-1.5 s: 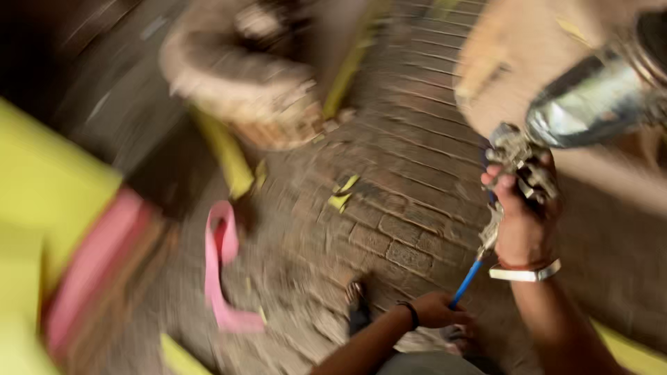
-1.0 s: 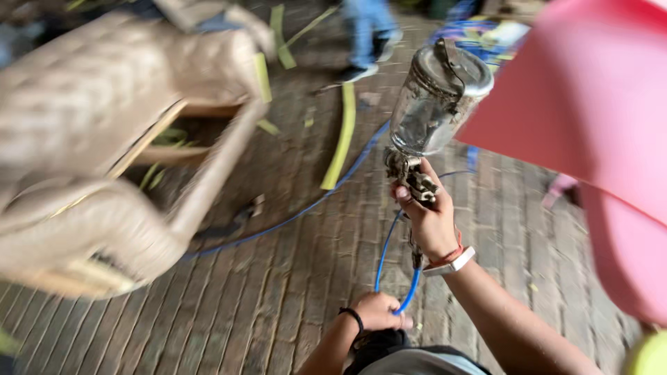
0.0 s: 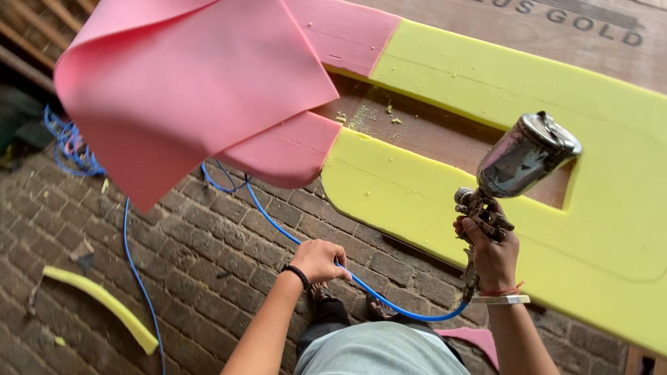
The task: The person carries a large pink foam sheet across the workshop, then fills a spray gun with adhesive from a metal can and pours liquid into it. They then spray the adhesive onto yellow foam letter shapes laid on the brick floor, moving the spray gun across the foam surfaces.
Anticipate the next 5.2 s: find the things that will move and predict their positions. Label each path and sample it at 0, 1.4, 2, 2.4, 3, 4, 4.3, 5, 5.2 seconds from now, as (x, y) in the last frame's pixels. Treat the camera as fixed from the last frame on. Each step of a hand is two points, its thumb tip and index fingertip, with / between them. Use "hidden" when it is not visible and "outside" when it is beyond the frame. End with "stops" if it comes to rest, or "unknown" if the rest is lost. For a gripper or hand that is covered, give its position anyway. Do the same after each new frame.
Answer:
metal spray gun with cup: (498, 187) (485, 153) (569, 223) (485, 188) (413, 148) (416, 144) (429, 156) (426, 171) (426, 171)
blue air hose: (354, 278) (356, 236) (383, 263) (328, 226) (345, 238) (359, 232) (359, 235) (351, 245) (350, 245)
small yellow foam scrap: hidden hidden hidden hidden (354, 137) (373, 150) (383, 165) stops
left hand: (351, 279)/(341, 266) (347, 162)/(348, 162) (373, 166)/(372, 165) (378, 170)/(377, 169) (356, 131)/(358, 134) (372, 148)/(370, 149) (383, 163)/(382, 163) stops
right hand: (467, 220)/(476, 200) (452, 168)/(468, 157) (519, 227)/(527, 227) (447, 199)/(453, 194) (401, 165)/(401, 169) (403, 161)/(408, 158) (409, 171)/(417, 167) (404, 185)/(410, 183) (404, 185)/(412, 183)

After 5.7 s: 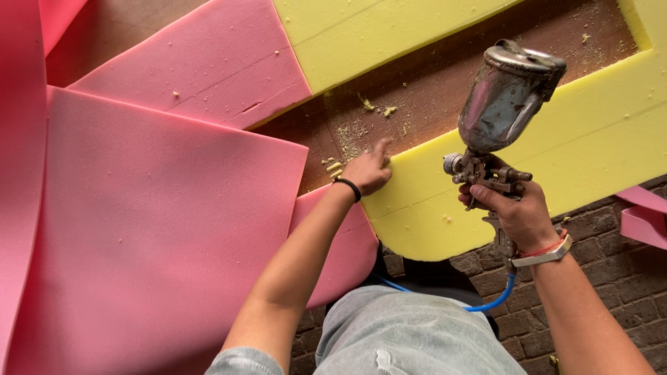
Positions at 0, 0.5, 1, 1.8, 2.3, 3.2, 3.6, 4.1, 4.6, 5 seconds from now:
metal spray gun with cup: (487, 146) (470, 48) outside outside outside outside outside outside outside outside
blue air hose: (490, 305) (410, 254) (371, 285) (363, 228) (337, 209) (449, 168) (482, 134) (460, 145) (400, 180) (413, 165)
left hand: (384, 171)/(387, 137) (394, 168)/(410, 175) (349, 306)/(347, 327) (354, 227)/(346, 249) (332, 220)/(328, 228) (446, 182)/(446, 190) (476, 149)/(479, 159) (453, 157)/(456, 167) (402, 195)/(409, 202) (415, 183)/(423, 192)
right hand: (475, 188)/(471, 174) (439, 96)/(434, 85) (389, 22)/(386, 16) (356, 23)/(350, 9) outside outside outside outside outside outside

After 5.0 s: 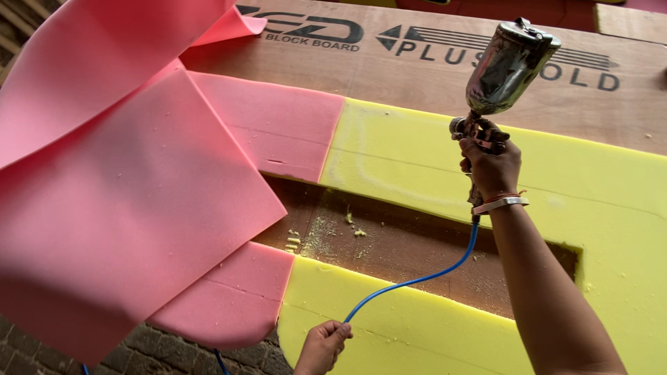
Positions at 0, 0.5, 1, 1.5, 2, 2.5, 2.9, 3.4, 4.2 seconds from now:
metal spray gun with cup: (487, 109) (608, 134) outside outside outside outside outside outside outside
blue air hose: (356, 308) (419, 327) (519, 353) (601, 363) (642, 363) outside outside outside outside
left hand: (347, 324)/(349, 336) (410, 341)/(409, 354) (509, 370)/outside outside (632, 374)/outside outside outside outside outside
right hand: (464, 139)/(469, 130) (574, 161)/(581, 153) outside outside outside outside outside outside outside

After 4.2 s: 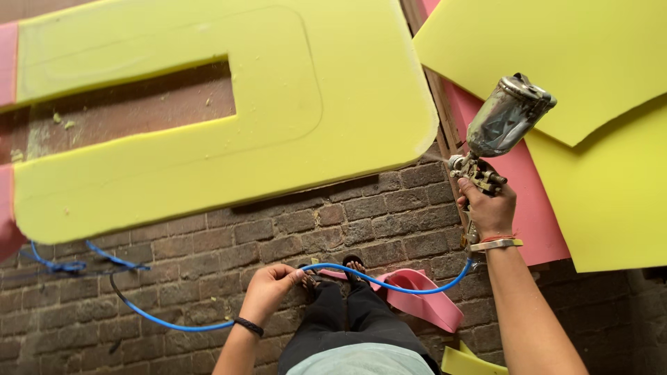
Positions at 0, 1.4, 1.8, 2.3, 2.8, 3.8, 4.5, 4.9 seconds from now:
metal spray gun with cup: (486, 151) (197, 180) (109, 183) (26, 178) (2, 143) (10, 188) (67, 206) (84, 231)
blue air hose: (311, 268) (74, 364) outside outside outside outside outside outside
left hand: (301, 272)/(301, 279) (116, 349)/(121, 351) (75, 363)/(84, 366) (25, 348)/(32, 353) outside/(6, 331) outside (8, 290)/(15, 291) (36, 295)/(43, 298)
right hand: (462, 178)/(464, 176) (199, 213)/(201, 204) (121, 217)/(117, 202) (40, 213)/(36, 194) (14, 178)/(11, 160) (8, 222)/(16, 199) (59, 232)/(72, 223) (72, 267)/(86, 250)

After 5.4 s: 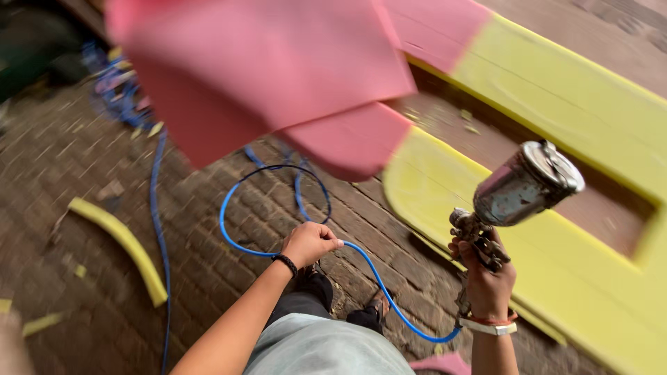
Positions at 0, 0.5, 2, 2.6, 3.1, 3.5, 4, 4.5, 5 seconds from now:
metal spray gun with cup: (493, 217) (221, 123) outside outside outside outside outside outside outside
blue air hose: (349, 245) (225, 241) (77, 66) (77, 66) (77, 66) (77, 66) (89, 133) (128, 184) (171, 256)
left hand: (342, 244)/(334, 247) (162, 242)/(159, 247) outside outside outside outside outside outside/(5, 127) (55, 216)/(71, 211)
right hand: (465, 242)/(473, 222) (216, 154)/(218, 139) outside outside unknown

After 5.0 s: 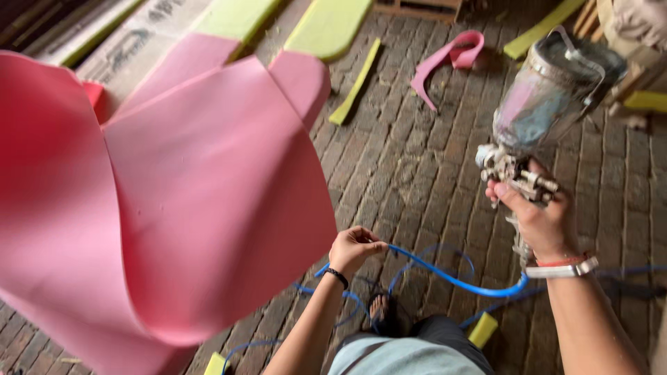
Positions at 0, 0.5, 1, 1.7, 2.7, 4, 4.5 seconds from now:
metal spray gun with cup: (521, 144) (459, 4) outside outside outside outside outside
blue air hose: (394, 248) (378, 167) (358, 134) (364, 123) (368, 76) (348, 96) (344, 109)
left hand: (384, 245)/(375, 243) (375, 130)/(367, 133) (362, 73)/(354, 80) (351, 54)/(345, 62) outside (333, 21)/(329, 31) (328, 40)/(326, 49)
right hand: (500, 185)/(499, 165) (451, 37)/(447, 26) outside outside outside outside outside

